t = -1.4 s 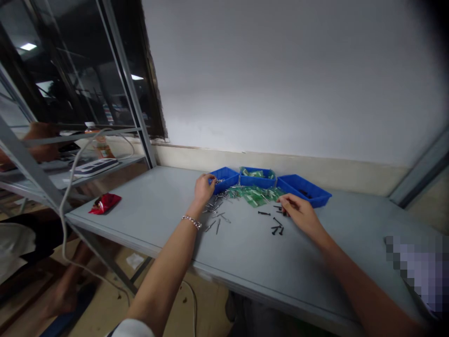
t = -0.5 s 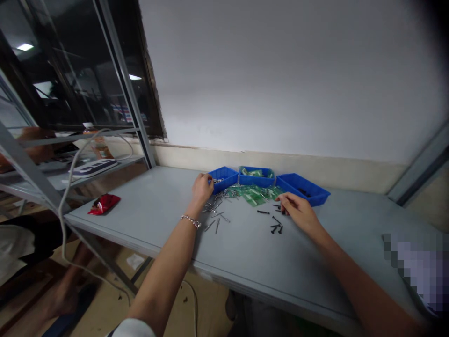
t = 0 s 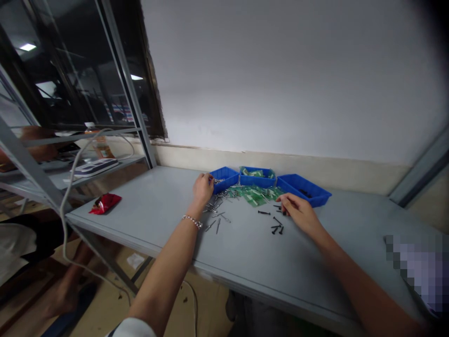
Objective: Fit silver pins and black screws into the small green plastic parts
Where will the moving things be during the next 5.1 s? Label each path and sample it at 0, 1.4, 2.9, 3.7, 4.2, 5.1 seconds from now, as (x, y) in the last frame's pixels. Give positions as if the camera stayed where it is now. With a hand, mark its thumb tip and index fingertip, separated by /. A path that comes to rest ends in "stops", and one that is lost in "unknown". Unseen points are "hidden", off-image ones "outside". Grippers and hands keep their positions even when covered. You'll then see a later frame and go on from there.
silver pin: hidden hidden (263, 191) (264, 197) (265, 197) (270, 203)
left hand: (213, 179)/(213, 178) (216, 209)/(215, 208) (268, 193)/(265, 194) (267, 193)/(264, 204) (266, 196)/(266, 202) (270, 202)/(270, 205)

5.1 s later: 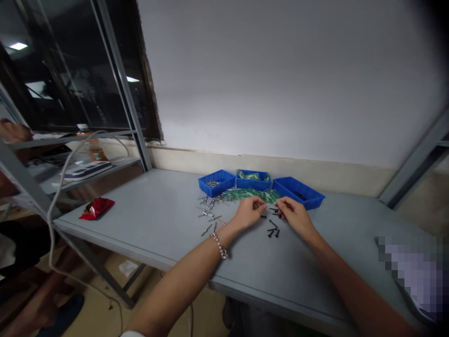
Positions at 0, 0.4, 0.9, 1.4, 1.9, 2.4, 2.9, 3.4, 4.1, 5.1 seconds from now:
silver pin: (266, 206) (266, 207) (266, 205) (266, 207) (265, 204) (265, 204) (265, 205) (264, 203) (213, 182) (211, 184)
left hand: (266, 205)/(266, 208) (266, 209)/(266, 209) (267, 203)/(265, 211) (267, 206)/(266, 211) (265, 206)/(265, 209) (264, 204)/(264, 208) (263, 206)/(263, 208) (263, 202)/(263, 207) (212, 175)/(213, 175) (214, 186)/(209, 184)
right hand: (275, 201)/(276, 208) (274, 201)/(277, 210) (273, 201)/(277, 210) (273, 202)/(279, 212) (272, 203)/(278, 214) (271, 206)/(277, 217) (271, 207)/(277, 218) (271, 205)/(278, 217) (274, 203)/(278, 212) (273, 205)/(276, 213)

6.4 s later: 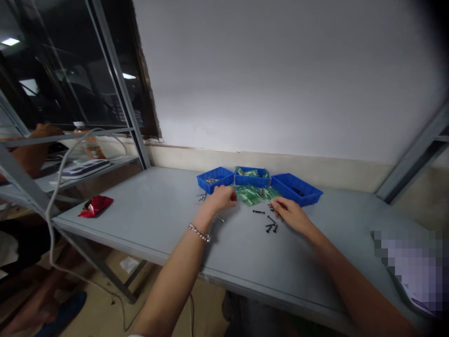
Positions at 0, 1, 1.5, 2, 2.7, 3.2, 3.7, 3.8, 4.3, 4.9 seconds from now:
left hand: (232, 203)/(235, 203) (261, 208)/(257, 203) (261, 201)/(256, 206) (262, 202)/(258, 208) (263, 213)/(260, 216) (262, 214)/(260, 216) (261, 212)/(259, 214) (259, 205)/(258, 208) (260, 202)/(257, 205) (261, 199)/(256, 210)

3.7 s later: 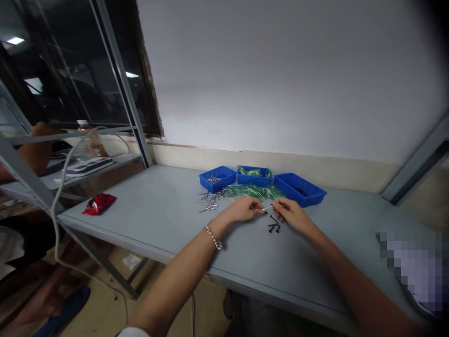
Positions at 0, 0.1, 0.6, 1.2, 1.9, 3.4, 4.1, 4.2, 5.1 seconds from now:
silver pin: (265, 210) (262, 201) (262, 201) (263, 202) (262, 201) (207, 177) hidden hidden hidden
left hand: (264, 211)/(262, 213) (262, 205)/(260, 208) (263, 202)/(260, 204) (264, 199)/(259, 209) (263, 202)/(260, 208) (208, 176)/(207, 175) (213, 178)/(212, 174) (217, 175)/(216, 172) (227, 199)/(229, 201)

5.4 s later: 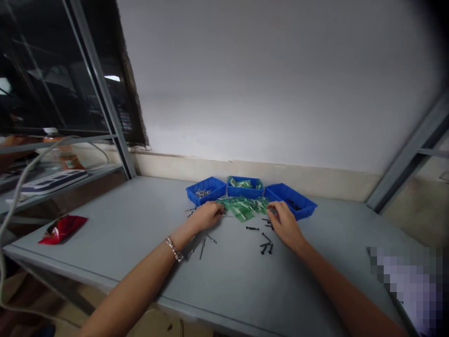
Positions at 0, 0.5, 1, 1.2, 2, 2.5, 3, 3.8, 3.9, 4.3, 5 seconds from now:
black screw: (267, 238) (267, 238) (261, 233) (250, 229) (248, 221) stops
left hand: (221, 216)/(223, 216) (227, 221)/(228, 220) (239, 223)/(241, 220) (247, 230)/(247, 229) (246, 221)/(244, 225) (245, 217)/(244, 230) (247, 222)/(244, 224) stops
right hand: (269, 211)/(266, 210) (264, 221)/(263, 227) (264, 236)/(260, 236) (255, 233)/(252, 234) (250, 223)/(249, 227) (251, 223)/(250, 228) (250, 224)/(248, 223) (251, 221)/(250, 227) stops

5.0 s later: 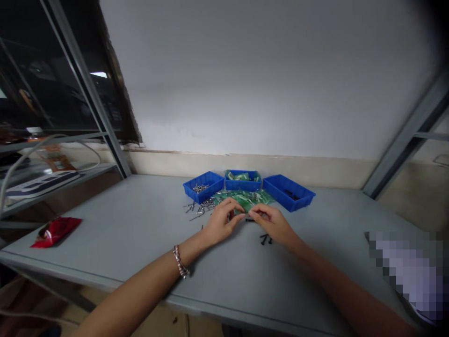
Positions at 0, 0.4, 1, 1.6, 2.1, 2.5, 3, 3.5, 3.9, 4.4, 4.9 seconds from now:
black screw: (248, 213) (278, 191) hidden hidden hidden hidden hidden hidden hidden hidden hidden
black screw: (254, 221) (254, 221) (254, 221) (248, 219) (245, 213) (247, 214) (247, 213) (266, 198) hidden hidden hidden
left hand: (245, 215)/(245, 215) (244, 216)/(244, 209) (243, 216)/(245, 211) (244, 213)/(243, 225) (245, 214)/(242, 219) (243, 210)/(243, 217) (245, 213)/(244, 219) (243, 212)/(243, 209) (243, 213)/(243, 210) (243, 214)/(244, 212) (243, 215)/(245, 213)
right hand: (250, 213)/(249, 218) (278, 193)/(275, 193) (258, 221)/(256, 220) (253, 216)/(249, 218) (248, 215)/(248, 220) (250, 213)/(252, 222) (250, 211)/(251, 222) (266, 200)/(266, 203) (277, 199)/(276, 193) (277, 211)/(275, 213) (277, 207)/(275, 208)

